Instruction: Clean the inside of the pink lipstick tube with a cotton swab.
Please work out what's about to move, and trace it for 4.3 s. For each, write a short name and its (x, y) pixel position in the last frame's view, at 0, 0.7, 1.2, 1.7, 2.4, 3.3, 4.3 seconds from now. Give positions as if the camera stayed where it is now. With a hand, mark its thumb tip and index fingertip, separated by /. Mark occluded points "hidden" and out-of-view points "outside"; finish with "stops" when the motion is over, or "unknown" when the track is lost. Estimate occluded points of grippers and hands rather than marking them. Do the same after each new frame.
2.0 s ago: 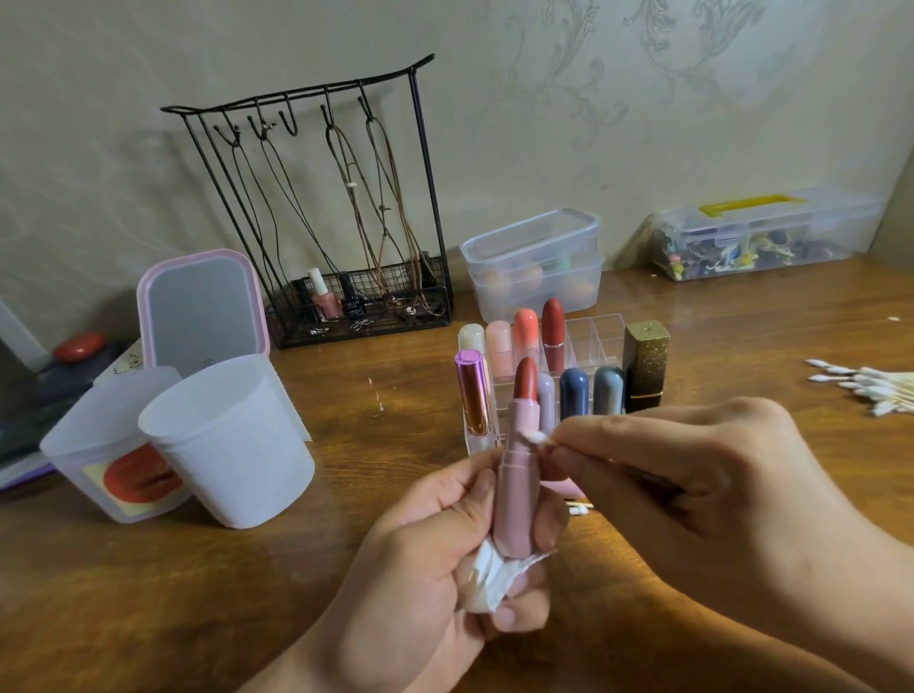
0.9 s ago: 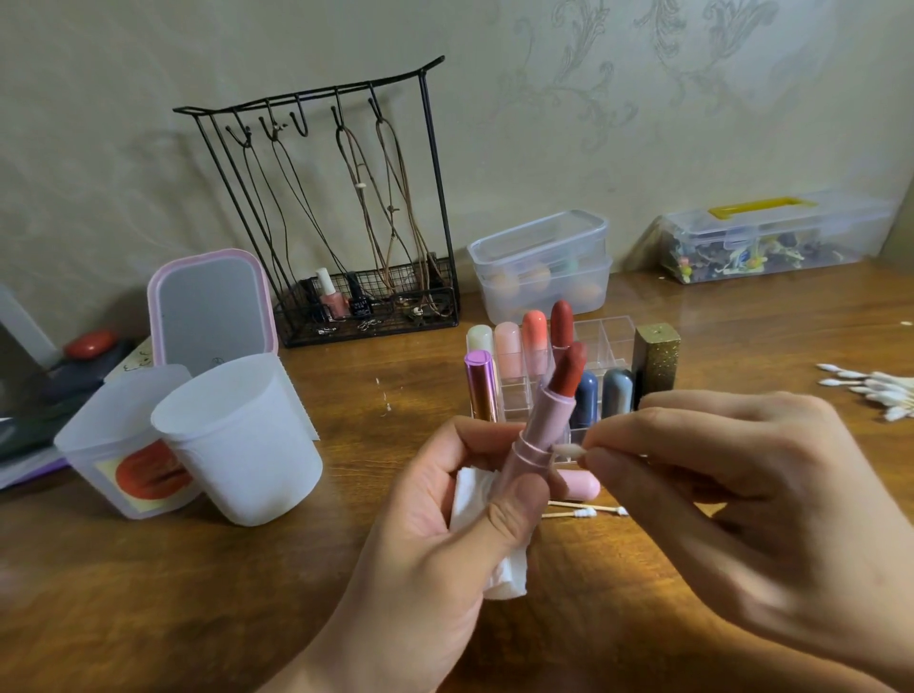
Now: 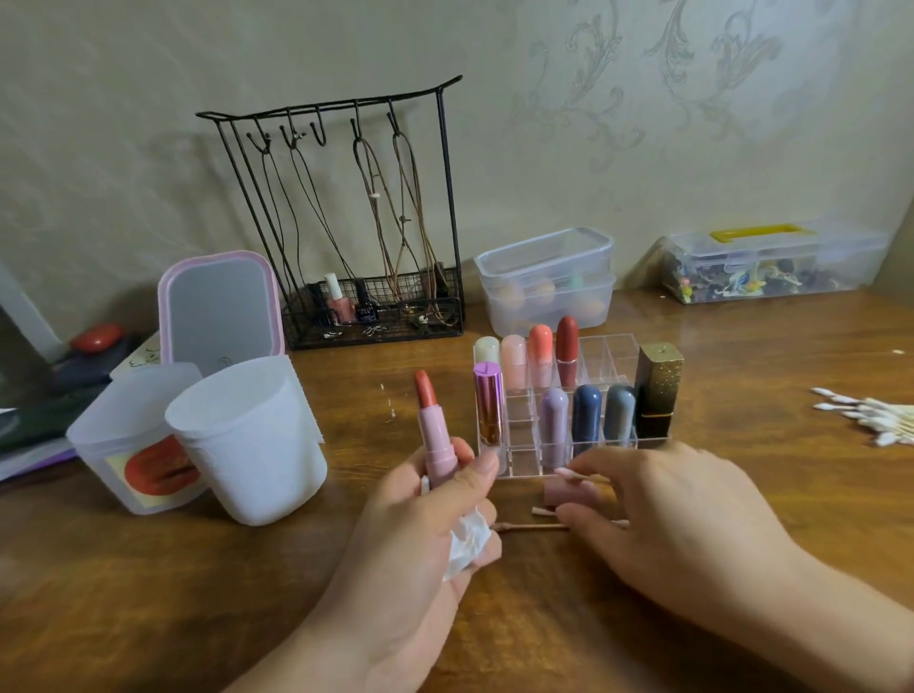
pink lipstick tube: (436, 436) (463, 428) (426, 429) (427, 436) (439, 437) (450, 445) (434, 442)
pink lipstick cap: (568, 492) (535, 461) (517, 469) (518, 471) (525, 479) (525, 491) (515, 480)
white tissue: (466, 542) (494, 568) (477, 552) (484, 549) (483, 562) (476, 563) (470, 561)
wooden cotton swab: (593, 479) (623, 464) (594, 461) (581, 503) (604, 483) (590, 495) (578, 490)
left hand: (509, 459)/(496, 451) (553, 470)/(570, 447) (491, 427)/(539, 450) (494, 435)/(529, 450) (505, 436)/(554, 475) (508, 439)/(558, 496) (493, 428)/(533, 481)
right hand: (537, 480)/(545, 432) (530, 497)/(500, 470) (583, 481)/(577, 508) (557, 518)/(577, 546) (582, 488)/(606, 536) (585, 507)/(636, 553) (571, 495)/(610, 543)

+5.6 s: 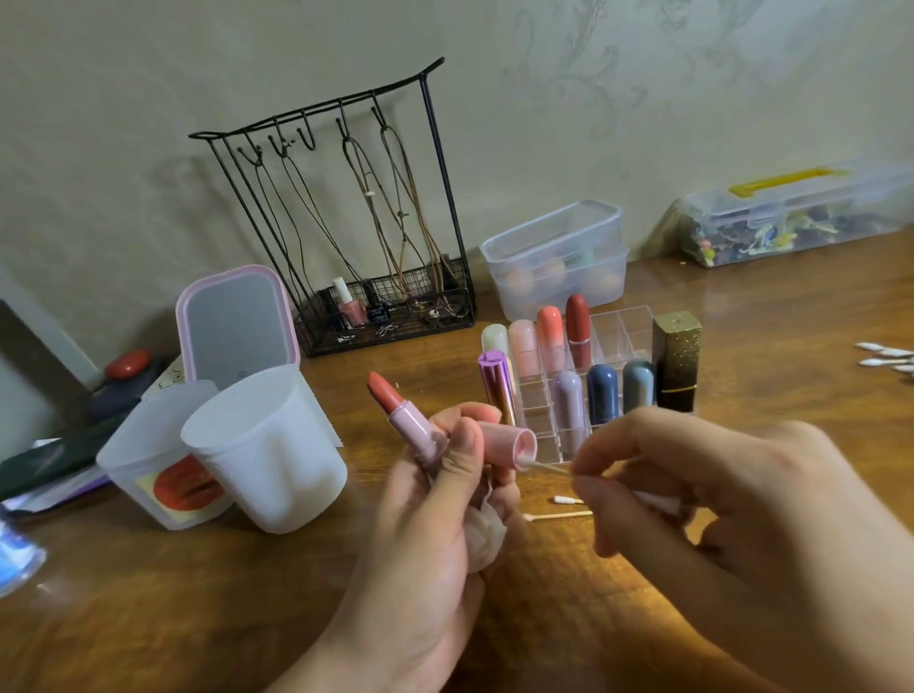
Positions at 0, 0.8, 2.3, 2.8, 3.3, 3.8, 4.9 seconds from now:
pink lipstick tube: (414, 429) (445, 431) (456, 443) (455, 435) (461, 436) (448, 439) (451, 434)
pink lipstick cap: (507, 446) (529, 463) (539, 464) (543, 466) (546, 472) (499, 453) (532, 473)
white tissue: (483, 534) (492, 555) (510, 543) (506, 550) (497, 561) (448, 542) (481, 558)
wooden cotton swab: (583, 476) (598, 467) (599, 484) (575, 479) (582, 456) (617, 439) (573, 472)
left hand: (480, 419)/(511, 412) (496, 420)/(561, 460) (549, 462)/(552, 454) (528, 455)/(550, 455) (525, 462)/(563, 477) (486, 461)/(515, 467) (504, 451)/(548, 467)
right hand: (571, 504)/(572, 501) (594, 472)/(595, 486) (573, 488)/(583, 520) (609, 528)/(617, 513) (603, 457)/(603, 480) (620, 447)/(626, 465) (599, 475)/(605, 505)

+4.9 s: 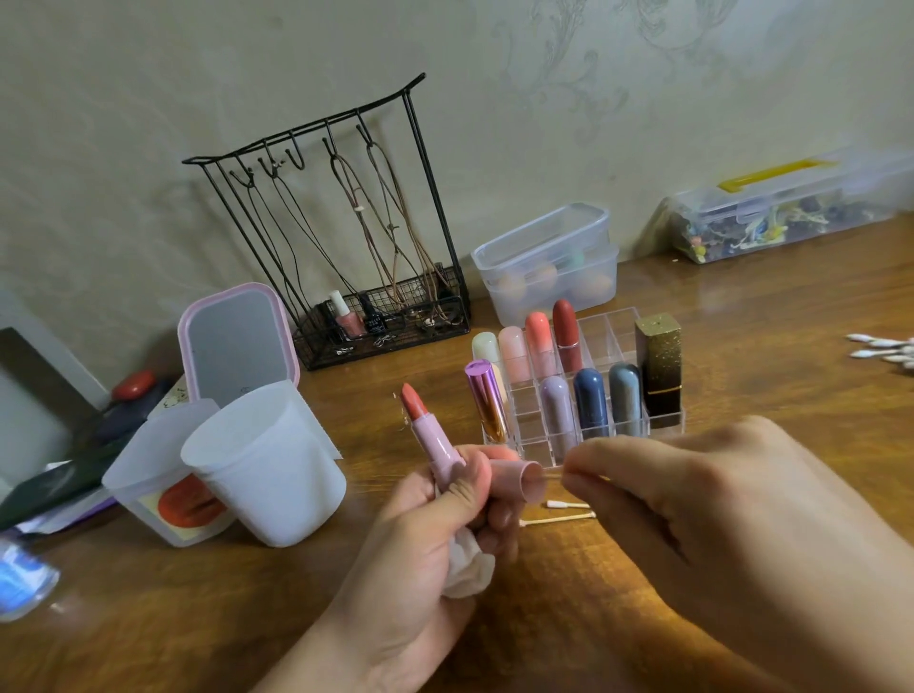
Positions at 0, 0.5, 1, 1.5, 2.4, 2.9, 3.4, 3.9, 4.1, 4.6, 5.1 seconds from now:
pink lipstick tube: (436, 444) (415, 436) (421, 444) (503, 445) (732, 396) (574, 422) (395, 435) (409, 444) (417, 453) (430, 449) (419, 447)
pink lipstick cap: (516, 480) (478, 458) (467, 446) (583, 452) (857, 397) (676, 434) (466, 438) (493, 458) (500, 467) (520, 483) (497, 469)
white tissue: (467, 566) (443, 543) (432, 542) (533, 568) (803, 516) (626, 552) (433, 542) (456, 558) (462, 568) (479, 578) (456, 559)
wooden cotton swab: (556, 477) (584, 482) (591, 513) stops
wooden cotton swab: hidden hidden hidden hidden hidden hidden (577, 442) (575, 477) (562, 478) (569, 475) (576, 471)
left hand: (488, 459)/(531, 473) (470, 448)/(500, 452) (458, 451)/(481, 436) (566, 418)/(616, 429) (834, 388)/(884, 421) (653, 432)/(681, 446) (448, 421)/(475, 443) (478, 422)/(512, 458) (473, 438)/(524, 475) (489, 448)/(539, 476) (474, 442)/(513, 473)
right hand: (576, 480)/(587, 509) (563, 451)/(568, 441) (558, 490)/(569, 463) (761, 379)/(793, 382) outside (862, 236)/(852, 251) (600, 463)/(605, 446) (565, 499)/(566, 489) (555, 495)/(563, 492) (555, 505)/(570, 517) (572, 486)/(579, 507)

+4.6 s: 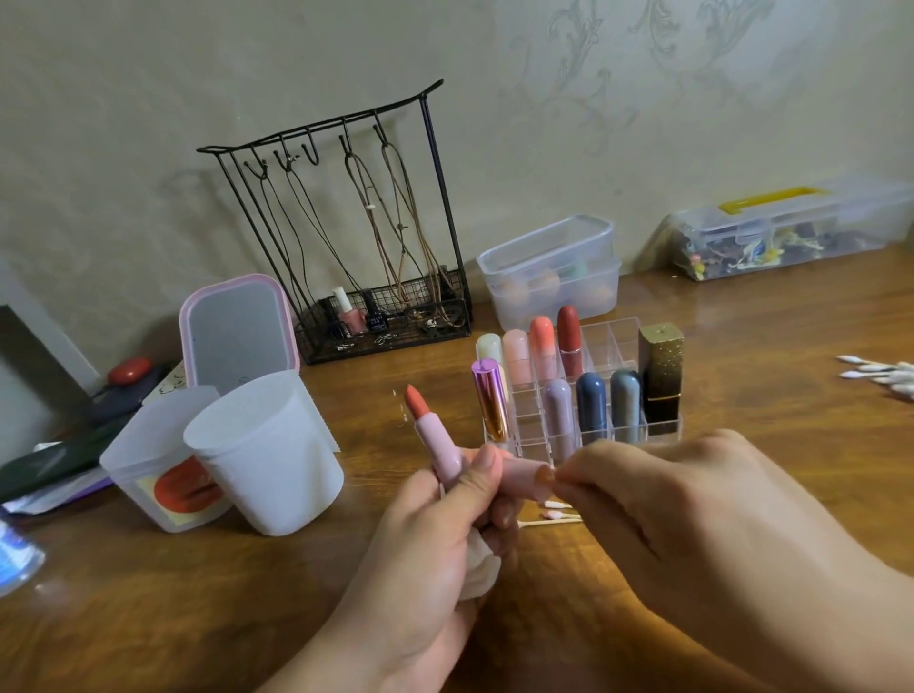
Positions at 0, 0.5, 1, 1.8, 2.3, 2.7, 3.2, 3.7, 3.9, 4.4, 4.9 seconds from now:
pink lipstick tube: (437, 442) (425, 439) (418, 440) (441, 435) (438, 434) (462, 446) stops
pink lipstick cap: (524, 479) (501, 464) (488, 450) (525, 476) (499, 453) (521, 468) stops
white tissue: (480, 569) (457, 550) (443, 542) (484, 557) (454, 546) (474, 561) stops
wooden cotton swab: (575, 470) (583, 466) (578, 453) (565, 459) (557, 463) (547, 462) (547, 469) (546, 473) (551, 471) (548, 489) (546, 488)
left hand: (495, 443)/(542, 473) (479, 437)/(517, 469) (466, 423)/(502, 453) (497, 447)/(520, 452) (492, 432)/(514, 463) (519, 445)/(549, 460) (511, 455)/(531, 480) (527, 461)/(534, 482) (534, 468)/(542, 484) (539, 476)/(542, 480) (533, 470)/(538, 483)
right hand: (558, 501)/(572, 513) (578, 480)/(584, 501) (570, 456)/(569, 446) (549, 486)/(581, 502) (557, 468)/(525, 452) (566, 445)/(559, 445) (562, 463)/(551, 464) (556, 468)/(543, 468) (566, 465)/(557, 479) (553, 477)/(532, 475) (555, 481)/(534, 481)

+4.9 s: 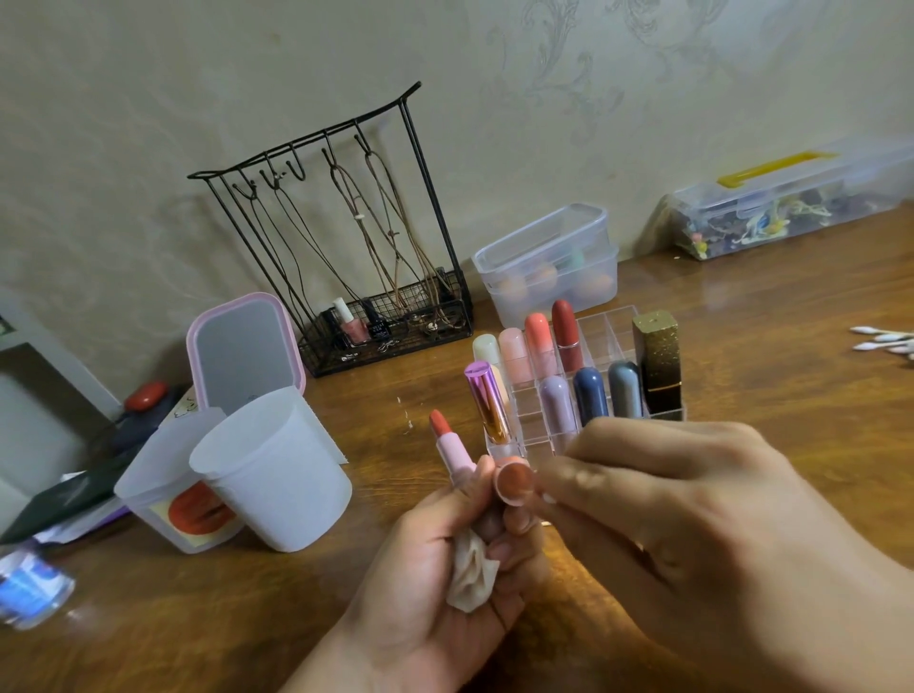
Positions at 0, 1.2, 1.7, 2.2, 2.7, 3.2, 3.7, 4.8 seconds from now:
pink lipstick tube: (456, 457) (408, 435) (355, 412) (392, 414) (410, 426) (365, 427) (371, 430) (393, 440)
pink lipstick cap: (514, 480) (499, 464) (444, 428) (475, 447) (484, 465) (447, 454) (459, 456) (454, 485)
white tissue: (471, 572) (461, 541) (414, 508) (435, 531) (448, 554) (425, 539) (431, 547) (422, 567)
wooden cotton swab: (538, 493) (532, 494) (531, 469) (536, 467) (531, 487) (548, 467) (550, 462) (546, 493)
left hand: (524, 476)/(534, 486) (471, 451)/(497, 442) (429, 410)/(442, 406) (443, 420)/(480, 428) (455, 417)/(496, 464) (419, 403)/(459, 441) (431, 405)/(448, 459) (437, 404)/(477, 493)
right hand: (545, 486)/(527, 486) (545, 527)/(550, 541) (552, 496)/(577, 517) (557, 495)/(567, 511) (547, 523)/(548, 530) (568, 468)/(571, 469) (559, 457)/(576, 471) (561, 494)/(565, 506)

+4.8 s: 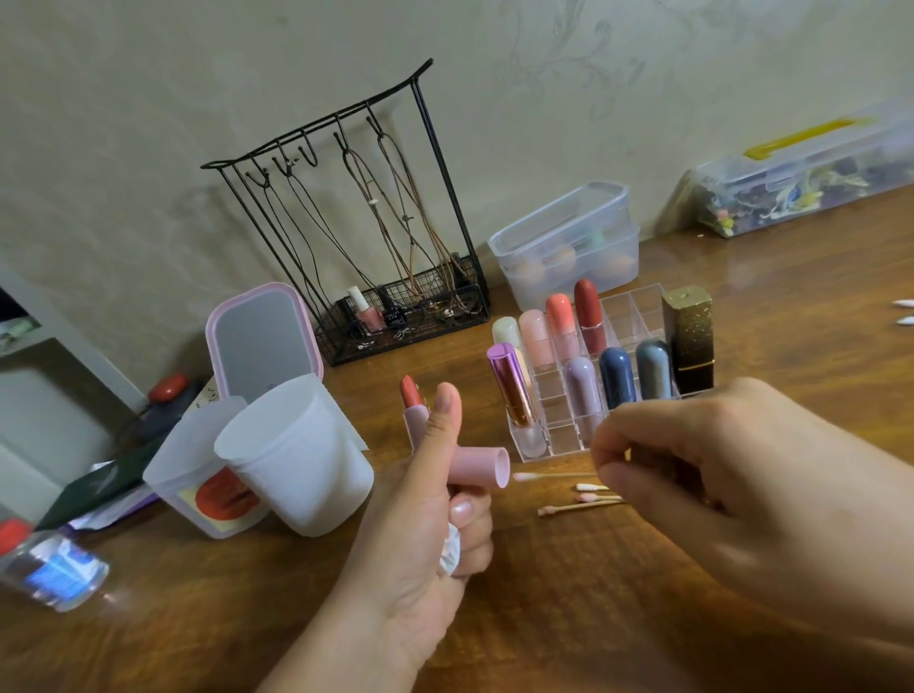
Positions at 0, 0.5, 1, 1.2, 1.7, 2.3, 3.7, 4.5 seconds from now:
pink lipstick tube: (417, 423) (434, 426) (415, 427) (415, 424) (438, 429) (434, 433) (395, 449) (392, 443)
pink lipstick cap: (480, 467) (495, 475) (465, 434) (474, 435) (531, 464) (526, 461) (465, 414) (488, 422)
white tissue: (450, 550) (459, 562) (447, 535) (455, 535) (500, 546) (496, 535) (536, 444) (573, 431)
wooden cotton swab: (577, 474) (565, 481) (580, 430) (569, 441) (570, 461) (576, 485) hidden hidden
left hand: (461, 386)/(503, 476) (479, 395)/(528, 486) (435, 389)/(483, 440) (440, 386)/(489, 431) (494, 414)/(546, 448) (497, 422)/(527, 435) (418, 404)/(483, 405) (446, 409)/(495, 410)
right hand: (593, 475)/(597, 487) (588, 496)/(590, 508) (603, 456)/(613, 467) (593, 459)/(605, 473) (582, 481)/(577, 495) (581, 486)/(579, 480) (555, 487)/(587, 492) (592, 397)/(576, 397)

